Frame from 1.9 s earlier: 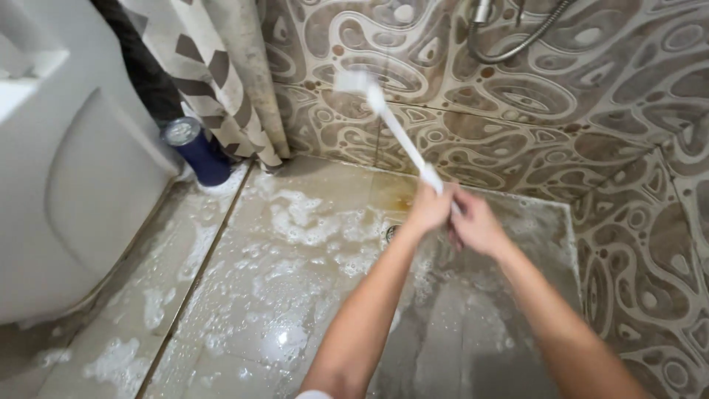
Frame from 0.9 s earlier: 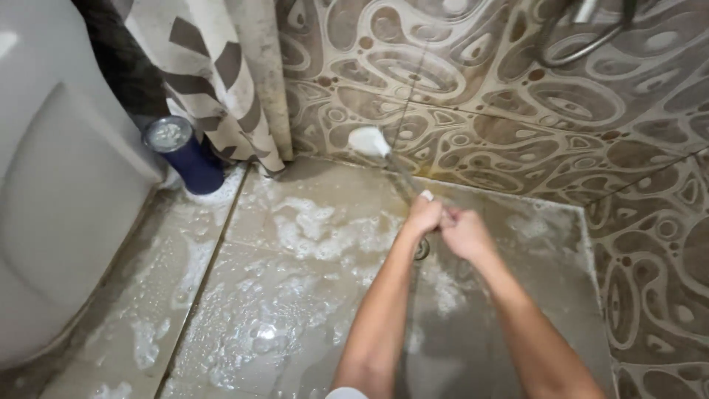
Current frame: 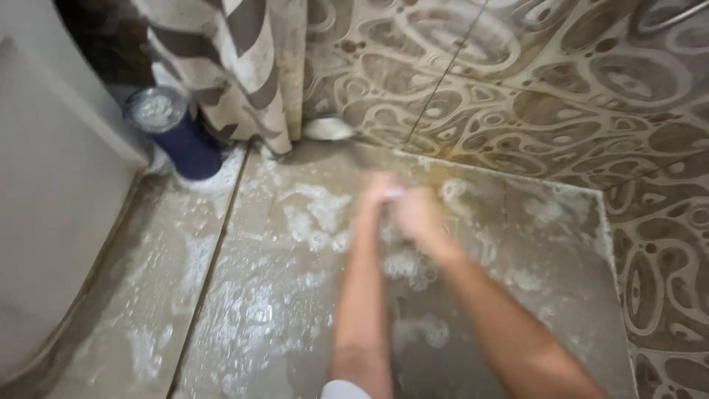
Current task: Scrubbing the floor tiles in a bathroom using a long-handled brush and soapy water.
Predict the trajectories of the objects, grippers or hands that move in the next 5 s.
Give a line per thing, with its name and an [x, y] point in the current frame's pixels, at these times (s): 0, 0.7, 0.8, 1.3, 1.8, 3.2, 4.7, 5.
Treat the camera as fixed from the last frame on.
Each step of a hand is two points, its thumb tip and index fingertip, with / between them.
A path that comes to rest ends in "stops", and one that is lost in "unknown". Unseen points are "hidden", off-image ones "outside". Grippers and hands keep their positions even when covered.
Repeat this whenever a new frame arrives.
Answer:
white long-handled scrub brush: [363, 164] [369, 179] [360, 175] [520, 230] [463, 204] [536, 185] [669, 218] [571, 203]
left hand: [404, 182]/[399, 181] [395, 207]/[389, 206] [387, 200]/[379, 201] [531, 252]/[528, 254] [476, 220]/[463, 224] [575, 219]/[544, 210] [666, 244]/[641, 241] [556, 209]/[544, 214]
right hand: [404, 205]/[409, 201] [402, 220]/[399, 218] [393, 221]/[393, 219] [564, 281]/[559, 282] [500, 252]/[494, 242] [576, 247]/[569, 245] outside [660, 263]/[643, 244]

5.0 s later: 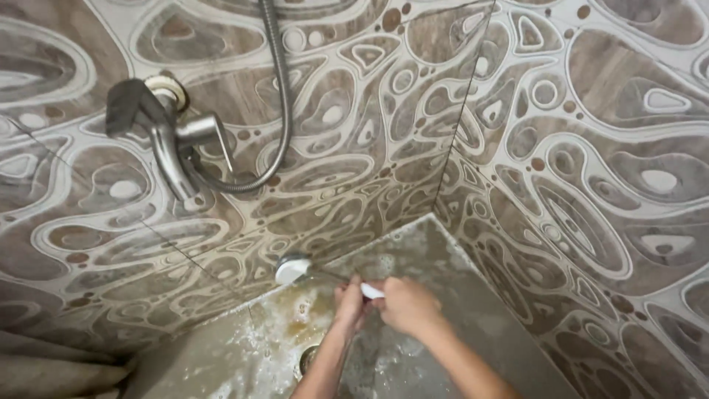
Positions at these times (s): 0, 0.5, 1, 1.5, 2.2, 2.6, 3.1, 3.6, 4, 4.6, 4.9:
white long-handled scrub brush: [338, 280] [354, 264] [309, 290] [343, 267] [349, 237] [355, 245] [398, 225] [429, 204] [440, 229] [488, 201] [425, 253]
left hand: [355, 276]/[357, 280] [376, 268]/[376, 265] [323, 278]/[324, 286] [360, 256]/[363, 261] [355, 220]/[364, 226] [369, 229]/[367, 233] [408, 212]/[407, 218] [434, 197]/[434, 202] [449, 222]/[449, 227] [490, 198]/[491, 205] [424, 246]/[424, 249]
right hand: [387, 308]/[375, 295] [397, 327]/[398, 308] [317, 321]/[310, 291] [342, 301]/[333, 273] [366, 238]/[356, 227] [386, 236]/[360, 223] [425, 244]/[418, 221] [489, 264]/[481, 227] [477, 248]/[477, 230] [540, 224]/[538, 207] [437, 278]/[442, 259]

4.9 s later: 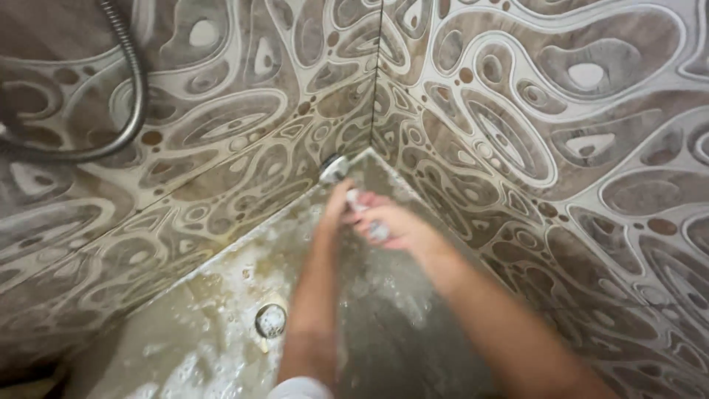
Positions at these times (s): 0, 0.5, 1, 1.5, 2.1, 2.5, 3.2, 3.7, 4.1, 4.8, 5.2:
white long-handled scrub brush: [350, 194] [182, 314] [341, 226] [184, 328] [311, 268] [313, 254] [412, 255] [337, 307] [114, 350] [14, 380] outside
left hand: [353, 186]/[356, 188] [207, 302]/[207, 298] [366, 217]/[365, 224] [211, 306]/[221, 310] [327, 257]/[328, 249] [325, 258]/[326, 250] [386, 240]/[388, 251] outside outside outside outside
right hand: [356, 222]/[359, 200] [225, 342]/[217, 319] [357, 245]/[371, 240] [206, 330]/[220, 321] [339, 289]/[348, 293] [359, 278]/[362, 281] [454, 307]/[456, 313] [404, 344]/[404, 359] [222, 352]/[229, 325] [185, 398]/[169, 344] outside/[172, 372]

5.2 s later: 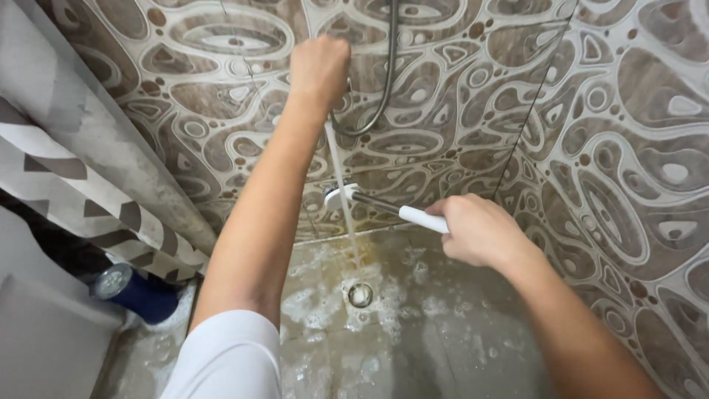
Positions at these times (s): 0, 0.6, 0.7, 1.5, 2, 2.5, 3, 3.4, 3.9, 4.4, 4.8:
white long-handled scrub brush: [388, 207] [417, 282] [441, 287] [540, 215] [518, 236] [516, 238] [561, 250] [547, 287] [555, 299] [503, 237] [564, 373]
left hand: [332, 62]/[331, 64] [333, 66]/[331, 64] [331, 70]/[329, 64] [546, 237]/[543, 242] [520, 259]/[520, 263] [520, 264]/[517, 267] [560, 283]/[555, 276] [550, 305]/[547, 313] [555, 324]/[553, 329] [501, 256]/[499, 261] outside
right hand: [461, 238]/[434, 220] [498, 305]/[466, 291] [529, 315]/[499, 300] [532, 242]/[536, 246] [504, 257]/[508, 258] [503, 262]/[508, 262] [545, 305]/[546, 303] [540, 318]/[536, 314] [552, 322]/[554, 329] [500, 251]/[501, 255] outside

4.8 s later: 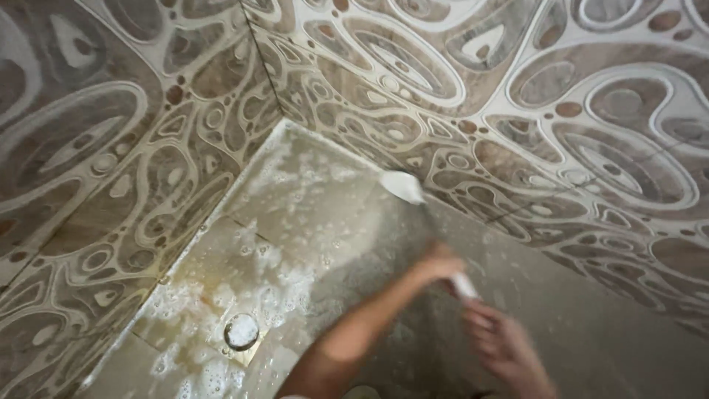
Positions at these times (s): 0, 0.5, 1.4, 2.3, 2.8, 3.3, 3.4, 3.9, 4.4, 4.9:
white long-handled scrub brush: [439, 246] [406, 246] [452, 236] [362, 184] [573, 267] [298, 159] [289, 166] [496, 255] [380, 174] [399, 185]
left hand: [458, 265]/[452, 269] [402, 265]/[398, 270] [479, 255]/[456, 268] [377, 196]/[376, 197] [586, 274]/[594, 282] [316, 186]/[311, 182] [299, 193]/[300, 192] [503, 264]/[501, 264] [389, 175]/[393, 183] [403, 198]/[404, 198]
right hand: [476, 305]/[471, 304] [386, 299]/[385, 302] [499, 294]/[493, 277] [398, 204]/[403, 204] [650, 304]/[640, 295] [332, 174]/[338, 180] [315, 182]/[325, 190] [556, 301]/[543, 287] [439, 196]/[442, 201] [429, 235]/[416, 248]

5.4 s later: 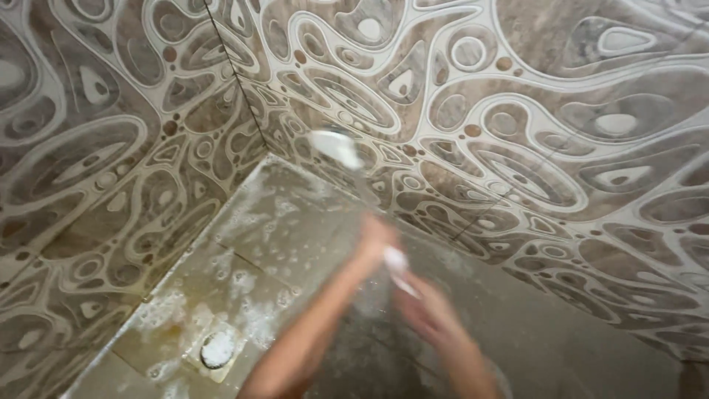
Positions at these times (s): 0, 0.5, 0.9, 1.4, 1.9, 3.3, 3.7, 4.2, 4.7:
white long-handled scrub brush: [377, 219] [298, 162] [457, 250] [379, 180] [538, 245] [603, 242] [566, 252] [610, 237] [491, 235]
left hand: [387, 229]/[389, 228] [315, 175]/[313, 172] [470, 271]/[458, 249] [395, 198]/[397, 198] [555, 271]/[557, 263] [608, 248]/[598, 252] [585, 255]/[577, 258] [616, 227]/[591, 211] [487, 230]/[492, 236]
right hand: [409, 278]/[397, 284] [320, 213]/[313, 225] [503, 335]/[482, 338] [429, 245]/[416, 250] [614, 334]/[596, 349] outside [649, 332]/[640, 333] [691, 347]/[663, 340] [535, 288]/[526, 295]

